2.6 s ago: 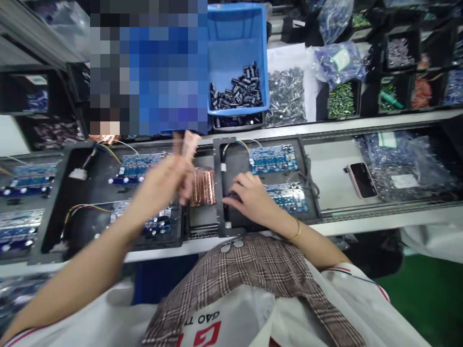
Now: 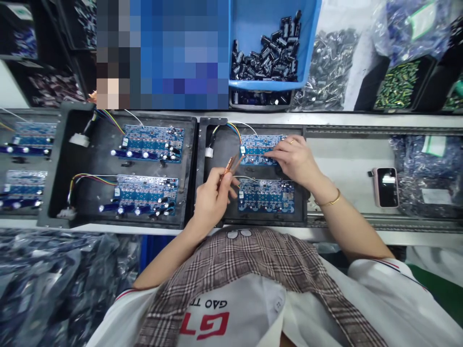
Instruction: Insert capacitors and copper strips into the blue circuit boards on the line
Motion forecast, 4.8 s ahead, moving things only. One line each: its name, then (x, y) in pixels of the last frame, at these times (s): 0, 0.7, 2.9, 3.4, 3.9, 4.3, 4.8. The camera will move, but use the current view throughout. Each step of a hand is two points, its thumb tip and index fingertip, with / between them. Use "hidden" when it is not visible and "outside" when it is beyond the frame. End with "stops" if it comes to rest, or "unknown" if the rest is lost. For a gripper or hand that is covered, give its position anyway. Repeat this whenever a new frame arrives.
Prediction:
bunch of copper strips: (231, 167) (240, 180) hidden hidden hidden hidden hidden
left hand: (230, 175)/(231, 175) (241, 188)/(238, 190) unknown
right hand: (278, 154)/(264, 157) (269, 197)/(260, 197) (259, 209)/(253, 192) (261, 204)/(249, 201) (260, 207)/(250, 202) (272, 199)/(261, 192) (297, 138)/(295, 140)

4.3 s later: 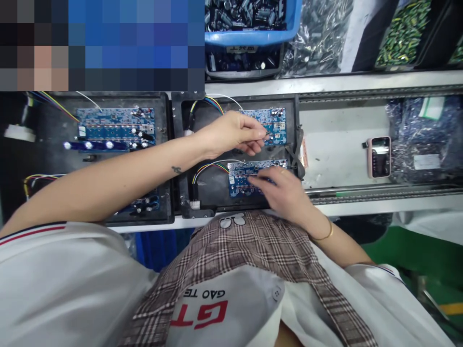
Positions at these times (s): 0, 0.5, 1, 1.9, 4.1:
left hand: (268, 136)/(261, 137) (262, 128)/(268, 127) (262, 119)/(259, 124) (258, 136)/(260, 133) unknown
right hand: (263, 181)/(251, 175) (288, 110)/(286, 113) (289, 109)/(285, 113) (282, 123)/(279, 126) (291, 167)/(284, 165)

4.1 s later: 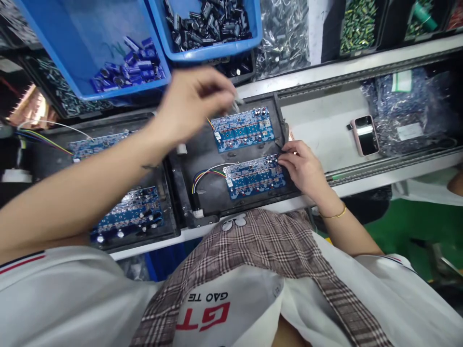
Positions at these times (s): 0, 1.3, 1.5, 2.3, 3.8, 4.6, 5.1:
handful of black capacitors: hidden hidden hidden hidden (203, 57) (251, 178) (252, 181)
right hand: (282, 160)/(276, 160) (268, 112)/(267, 112) (268, 112)/(266, 113) (286, 159)/(282, 155) (286, 163)/(283, 165) (285, 163)/(283, 164) (283, 162)/(279, 164)

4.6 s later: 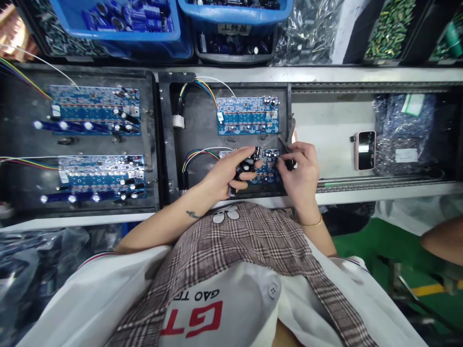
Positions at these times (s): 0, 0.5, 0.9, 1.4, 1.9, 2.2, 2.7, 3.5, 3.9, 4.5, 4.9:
handful of black capacitors: (246, 167) (246, 170) (249, 166) (246, 159) (248, 163) (249, 164) (247, 163) (250, 159) (249, 158) (250, 169) (244, 182)
left hand: (258, 148)/(260, 157) (261, 154)/(259, 155) (261, 151)/(265, 156) (256, 143)/(261, 142) (260, 143)/(265, 148) (257, 149)/(268, 151) (259, 146)/(267, 144) (258, 146)/(267, 148) (257, 143)/(268, 142) (261, 155)/(271, 154) (256, 162)/(261, 164)
right hand: (284, 159)/(281, 160) (281, 157)/(277, 159) (276, 144)/(269, 137) (271, 114)/(270, 115) (268, 139)/(261, 134) (277, 128)/(270, 125) (272, 128)/(264, 128) (280, 118)/(276, 119) (277, 116)/(273, 119) (286, 130)/(280, 126) (285, 127)/(282, 125)

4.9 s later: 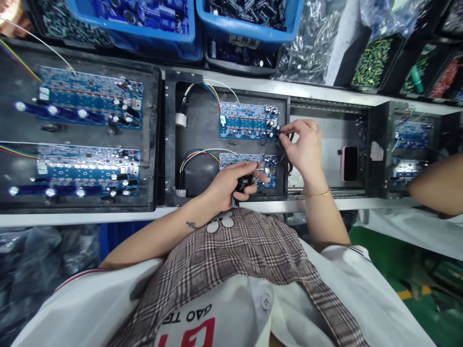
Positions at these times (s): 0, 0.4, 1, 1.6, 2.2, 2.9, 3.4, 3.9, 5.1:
handful of black capacitors: (245, 184) (243, 181) (245, 187) (247, 215) (250, 214) (249, 210) (256, 212) (253, 207) hidden
left hand: (258, 165)/(262, 168) (258, 163)/(264, 167) (258, 171)/(265, 168) (266, 203)/(275, 202) (264, 193)/(265, 202) (263, 193)/(260, 201) (267, 201)/(278, 202) (269, 191)/(276, 201) outside/(217, 29)
right hand: (284, 136)/(282, 133) (283, 134)/(282, 134) (272, 156)/(266, 150) (276, 177)/(266, 174) (272, 200)/(265, 192) (273, 195)/(264, 185) (282, 180)/(278, 176) (283, 185)/(275, 177) (286, 191)/(286, 187)

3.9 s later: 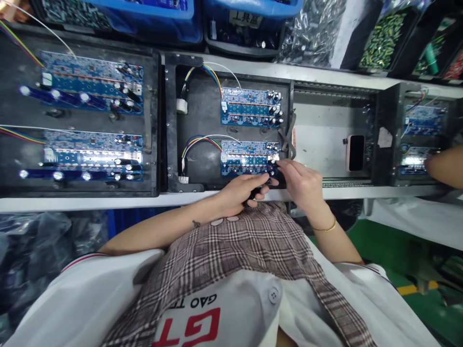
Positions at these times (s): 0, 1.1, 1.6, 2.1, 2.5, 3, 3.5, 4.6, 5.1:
handful of blue capacitors: hidden hidden hidden hidden (238, 165) (237, 163) (227, 157) stops
single blue capacitor: hidden hidden hidden hidden hidden (261, 127) (257, 117) stops
left hand: (271, 176)/(278, 186) outside/(214, 2) unknown
right hand: (285, 171)/(277, 164) (289, 178)/(289, 173) (286, 177)/(282, 172) (286, 176)/(285, 173) (281, 178)/(278, 175) (262, 132)/(254, 126) (261, 118)/(254, 119) (258, 118)/(250, 119) (257, 121)/(250, 117)

